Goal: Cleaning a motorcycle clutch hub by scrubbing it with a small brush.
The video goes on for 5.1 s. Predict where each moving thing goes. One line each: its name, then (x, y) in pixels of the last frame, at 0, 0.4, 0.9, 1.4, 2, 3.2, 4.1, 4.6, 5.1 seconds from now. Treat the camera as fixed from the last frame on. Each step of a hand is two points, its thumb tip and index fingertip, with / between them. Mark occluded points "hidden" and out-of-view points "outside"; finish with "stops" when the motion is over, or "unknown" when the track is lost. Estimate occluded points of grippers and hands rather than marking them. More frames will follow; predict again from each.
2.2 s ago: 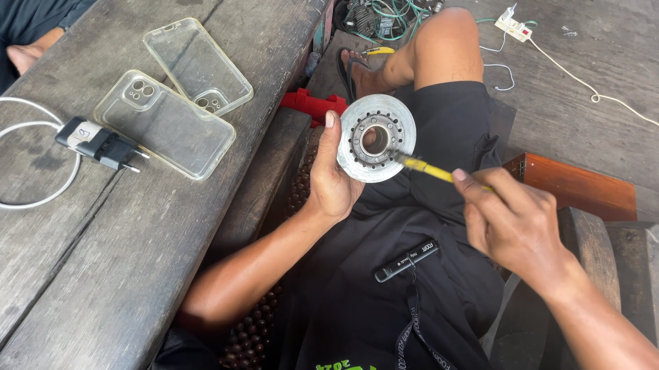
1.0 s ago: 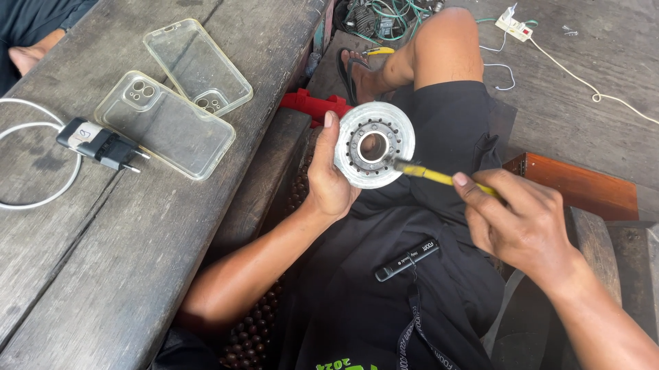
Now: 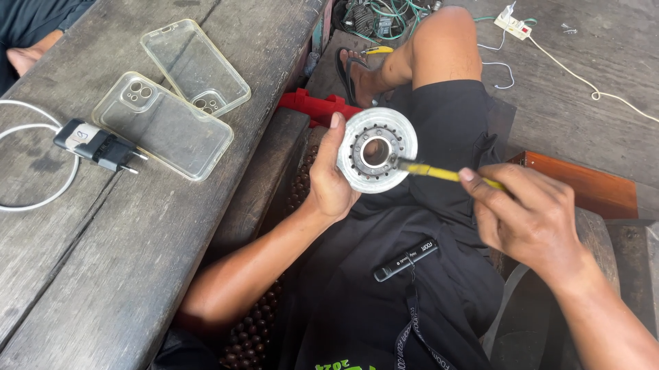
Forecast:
round silver clutch hub: (376, 151) (381, 155) (386, 161) (384, 159) (388, 163) (386, 163) (395, 176) (392, 172) (386, 165)
small yellow-handled brush: (449, 175) (455, 173) (463, 167) (459, 172) (462, 170) stops
left hand: (336, 115)/(388, 119) (346, 117)/(392, 129) (357, 122)/(402, 134) (353, 119)/(401, 133) (362, 120)/(401, 140) (362, 119)/(396, 140) (382, 133)/(420, 156) (374, 126)/(419, 142) (367, 120)/(404, 146)
right hand: (487, 178)/(467, 177) (493, 177)/(469, 176) (505, 173)/(479, 173) (500, 178)/(474, 177) (502, 173)/(476, 173) (510, 172)/(480, 171) stops

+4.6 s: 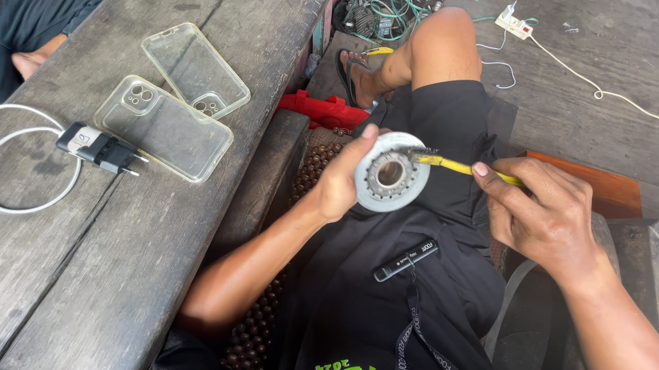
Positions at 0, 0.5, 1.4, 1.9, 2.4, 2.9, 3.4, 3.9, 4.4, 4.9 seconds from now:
left hand: (373, 128)/(418, 143) (365, 121)/(402, 147) (380, 130)/(419, 152) (384, 135)/(423, 166) (371, 141)/(410, 155) (360, 121)/(393, 144) (363, 123)/(402, 134) (362, 123)/(413, 141) (374, 132)/(417, 147) (363, 121)/(412, 150)

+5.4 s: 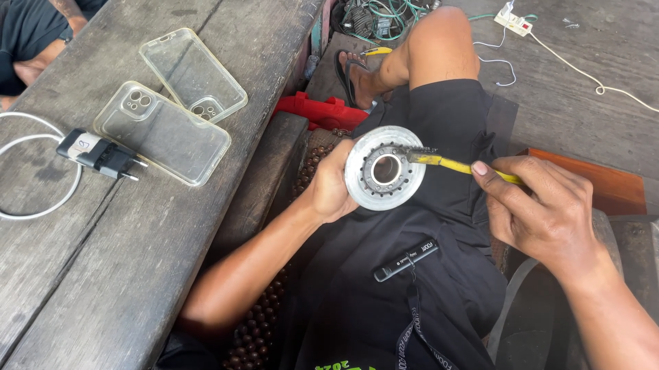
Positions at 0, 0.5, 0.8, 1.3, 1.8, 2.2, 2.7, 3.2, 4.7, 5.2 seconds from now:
round silver clutch hub: (385, 169) (395, 180) (388, 171) (395, 178) (403, 190) (397, 180) (394, 176) (395, 176) (397, 180) (401, 185)
small yellow-handled brush: (463, 168) (465, 169) (462, 167) (462, 167) (460, 174) (458, 173) (459, 167) (458, 166) (450, 172) (447, 179)
left hand: (362, 144)/(396, 153) (378, 151)/(419, 146) (371, 143)/(411, 141) (381, 156)/(419, 149) (393, 171)/(399, 181) (384, 157)/(423, 156) (378, 151)/(419, 144) (381, 154)/(420, 147) (382, 158)/(420, 158) (391, 171)/(410, 176)
right hand: (505, 170)/(477, 170) (501, 168)/(479, 170) (503, 170)/(475, 168) (502, 170)/(474, 170) (494, 175)/(472, 175) (498, 175)/(471, 175) (497, 171)/(473, 170) (490, 172)/(474, 170) (478, 177)/(465, 174) (473, 186)/(459, 180)

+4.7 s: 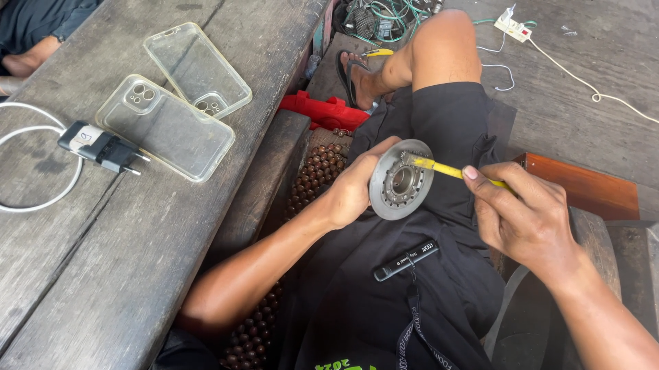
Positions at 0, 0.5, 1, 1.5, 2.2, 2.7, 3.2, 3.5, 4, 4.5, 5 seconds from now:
round silver clutch hub: (402, 180) (406, 185) (405, 186) (404, 182) (421, 184) (444, 182) (418, 179) (416, 182) stops
small yellow-handled brush: (455, 173) (452, 179) (443, 189) (455, 174) (473, 179) (500, 175) (447, 191) (462, 174) (439, 194) (454, 180) (469, 165)
left hand: (388, 157)/(425, 158) (396, 171)/(415, 176) (394, 164)/(419, 171) (396, 161)/(414, 168) (415, 154)/(424, 174) (440, 151)/(449, 170) (412, 157)/(420, 171) (410, 158)/(422, 169) (405, 160)/(414, 175) stops
right hand: (482, 178)/(470, 175) (478, 187)/(465, 181) (468, 193)/(457, 189) (486, 180)/(469, 179) (493, 188)/(490, 199) (517, 188)/(513, 201) (469, 199)/(461, 190) (483, 188)/(476, 178) (466, 201)/(452, 194) (475, 191)/(468, 182) (501, 178)/(482, 168)

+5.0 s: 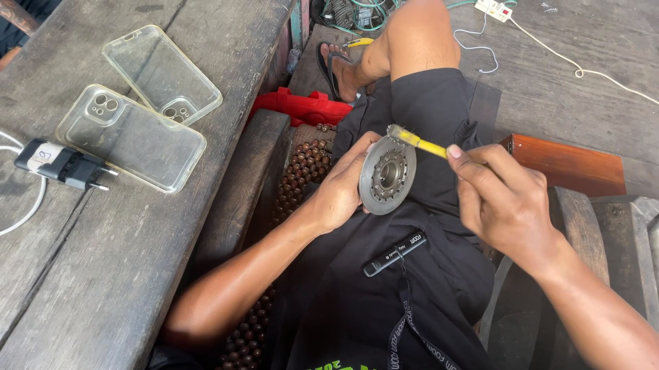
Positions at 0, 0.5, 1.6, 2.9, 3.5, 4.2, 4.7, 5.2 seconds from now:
small yellow-handled brush: (441, 151) (425, 171) (438, 155) (432, 166) (430, 171) (418, 184) (411, 190) (426, 174)
left hand: (375, 146)/(387, 167) (376, 148)/(388, 166) (383, 178)/(380, 195) (376, 150)/(392, 169) (376, 149)/(394, 172) (375, 144)/(384, 174) (371, 142)/(378, 170) (374, 145)/(385, 173)
right hand: (473, 162)/(453, 153) (442, 183)/(440, 176) (472, 164)/(452, 158) (449, 181)/(453, 181) (448, 183)/(447, 177) (437, 191)/(430, 182) (432, 196)/(423, 188) (446, 183)/(439, 172)

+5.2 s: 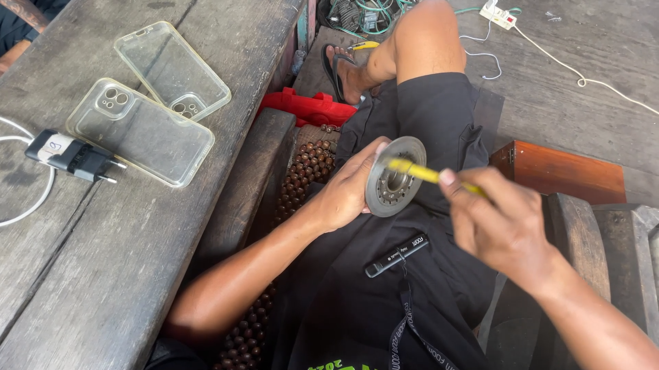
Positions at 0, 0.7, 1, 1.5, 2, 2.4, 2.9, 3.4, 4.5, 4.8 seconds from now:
small yellow-handled brush: (433, 177) (424, 188) (450, 162) (441, 169) (420, 189) (434, 172) (415, 192) (413, 196) (447, 157) (420, 187)
right hand: (454, 186)/(447, 175) (442, 197)/(438, 186) (475, 174)/(465, 168) (458, 181)/(463, 186) (440, 199)/(433, 187) (450, 184)/(455, 185) (436, 200)/(429, 190) (441, 201)/(425, 195) (471, 168)/(462, 166) (439, 195)/(434, 183)

